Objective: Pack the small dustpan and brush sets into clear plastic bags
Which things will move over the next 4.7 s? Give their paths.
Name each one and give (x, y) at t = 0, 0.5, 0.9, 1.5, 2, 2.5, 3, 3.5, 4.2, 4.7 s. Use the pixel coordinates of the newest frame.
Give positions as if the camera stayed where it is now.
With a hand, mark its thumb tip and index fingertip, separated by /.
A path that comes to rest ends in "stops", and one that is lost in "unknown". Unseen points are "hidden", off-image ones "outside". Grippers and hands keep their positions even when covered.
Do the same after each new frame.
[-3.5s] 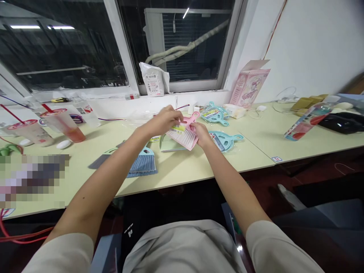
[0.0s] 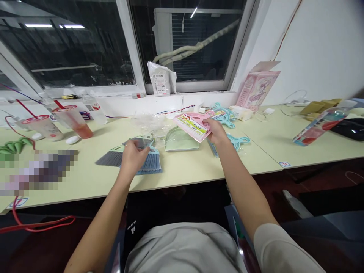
pink dustpan and brush set: hidden (156, 135) (143, 134) (128, 137) (129, 141) (141, 140) (153, 136) (159, 134) (164, 135) (171, 134)
yellow and white label card: hidden (154, 135) (140, 134) (123, 138) (123, 142) (136, 140) (147, 136) (155, 134) (159, 135) (167, 134)
clear plastic bag: (151, 123) (155, 127) (157, 130) (159, 133) (164, 132) (175, 127) (171, 132) (171, 134) (169, 136) (168, 136)
left hand: (149, 147)/(141, 143) (143, 137)/(148, 133) (129, 139)/(134, 135) (114, 143)/(117, 137) (114, 145)/(117, 141) (126, 143)/(129, 140) (138, 139)/(143, 135) (145, 137)/(149, 133) (149, 137)/(151, 134) (152, 135)/(147, 133)

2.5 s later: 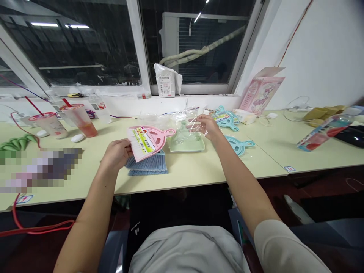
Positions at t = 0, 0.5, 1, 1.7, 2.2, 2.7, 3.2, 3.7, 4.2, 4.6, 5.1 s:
pink dustpan and brush set: (148, 140) (160, 136) (166, 134) (171, 136) (177, 135) (175, 135) (176, 135) (178, 135) (176, 137) (176, 136) (175, 139)
yellow and white label card: (143, 140) (154, 136) (162, 134) (166, 136) (173, 135) (169, 136) (170, 136) (171, 135) (170, 138) stops
clear plastic bag: (185, 128) (182, 133) (180, 135) (178, 137) (177, 137) (176, 138) (176, 138) (176, 137) (176, 139) stops
left hand: (134, 143)/(137, 140) (146, 139)/(150, 135) (153, 137)/(156, 134) (156, 138)/(158, 134) (160, 136)/(154, 133) (169, 136)/(162, 135) (168, 134)/(162, 137) (164, 134)/(161, 131) (162, 141)/(162, 130) (166, 137)/(166, 122) (161, 126)/(162, 125)
right hand: (196, 120)/(200, 120) (189, 125)/(192, 125) (189, 128)/(191, 124) (192, 125)/(191, 127) (197, 123)/(197, 126) (194, 122)/(195, 125) (195, 122)/(194, 125) (196, 122)/(196, 125) (195, 123)/(195, 126) stops

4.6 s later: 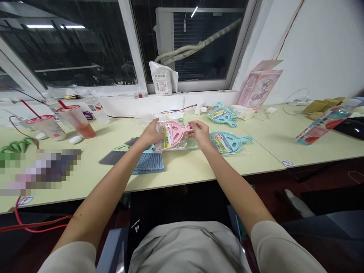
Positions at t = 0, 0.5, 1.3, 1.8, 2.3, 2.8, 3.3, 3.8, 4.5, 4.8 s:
left hand: (163, 136)/(162, 120) (157, 125)/(158, 124) (158, 125)/(154, 119) (175, 147)/(169, 135) (165, 151)/(169, 139) (165, 146)/(169, 147) (163, 145)/(167, 148) (162, 143)/(166, 138) (157, 126)/(157, 120) (149, 118)/(150, 115)

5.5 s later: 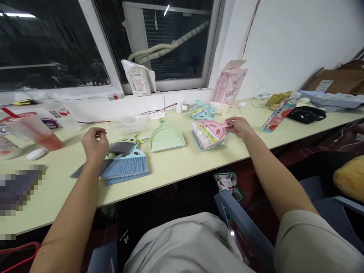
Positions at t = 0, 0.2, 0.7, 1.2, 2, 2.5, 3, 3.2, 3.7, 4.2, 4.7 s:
green dustpan: (167, 137) (167, 137) (167, 137) (167, 137) (160, 142) (160, 142) (169, 125) (168, 125) (160, 134) (150, 139) (147, 148)
green brush with grey bristles: (123, 146) (123, 146) (123, 146) (123, 146) (120, 147) (119, 147) (114, 149) (113, 147) (128, 129) (151, 138) (150, 147)
left hand: (101, 134)/(105, 130) (100, 135)/(105, 132) (102, 137)/(106, 134) (102, 137)/(106, 134) (118, 141)/(122, 141) (125, 134)/(125, 143) (121, 141)/(120, 139) (115, 138)/(115, 135) (122, 120)/(124, 117) (145, 131)/(145, 124) (153, 133)/(149, 137)
right hand: (226, 122)/(226, 121) (224, 126)/(223, 125) (220, 127)/(221, 127) (226, 124)/(224, 123) (172, 129)/(171, 127) (175, 129)/(172, 130) (177, 121)/(178, 123) (173, 122)/(177, 123) (173, 123)/(173, 123) (161, 125)/(160, 128) (155, 136)/(155, 133)

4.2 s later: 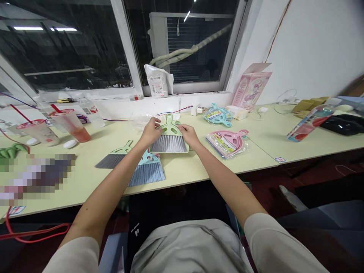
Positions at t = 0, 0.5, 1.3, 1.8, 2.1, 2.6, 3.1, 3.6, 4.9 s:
green dustpan: (172, 138) (170, 146) (175, 133) (174, 135) (174, 135) stops
green brush with grey bristles: (169, 137) (169, 145) (175, 134) (173, 136) (174, 136) stops
blue brush with blue bristles: (147, 169) (147, 169) (147, 169) (147, 166) (146, 164) (147, 160) stops
left hand: (162, 131)/(162, 123) (169, 133)/(165, 137) (146, 152)/(151, 138) unknown
right hand: (177, 126)/(175, 128) (171, 136)/(171, 133) (183, 124)/(182, 126) (181, 126)/(179, 128) (180, 126)/(179, 128) (181, 126)/(180, 127) stops

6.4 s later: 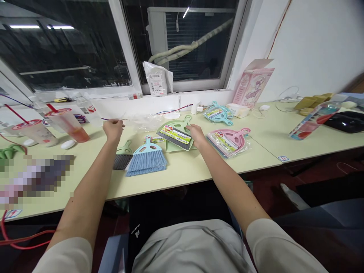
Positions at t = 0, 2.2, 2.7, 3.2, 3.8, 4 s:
green dustpan: (177, 132) (118, 128) (118, 129) (124, 129) (138, 134) (140, 134)
green brush with grey bristles: (176, 133) (117, 129) (117, 130) (123, 130) (137, 134) (138, 134)
yellow and white label card: (175, 134) (115, 130) (115, 131) (120, 131) (133, 136) (135, 135)
clear plastic bag: (146, 123) (140, 124) (140, 124) (150, 120) (165, 119) (164, 123)
left hand: (123, 123)/(123, 123) (105, 130)/(106, 126) (105, 131)/(107, 127) (111, 130)/(114, 125) (124, 132)/(129, 128) (125, 132)/(130, 128)
right hand: (185, 126)/(186, 126) (145, 132)/(147, 126) (144, 132)/(148, 126) (159, 111)/(162, 110) (179, 112)/(183, 113) (178, 116)/(181, 116)

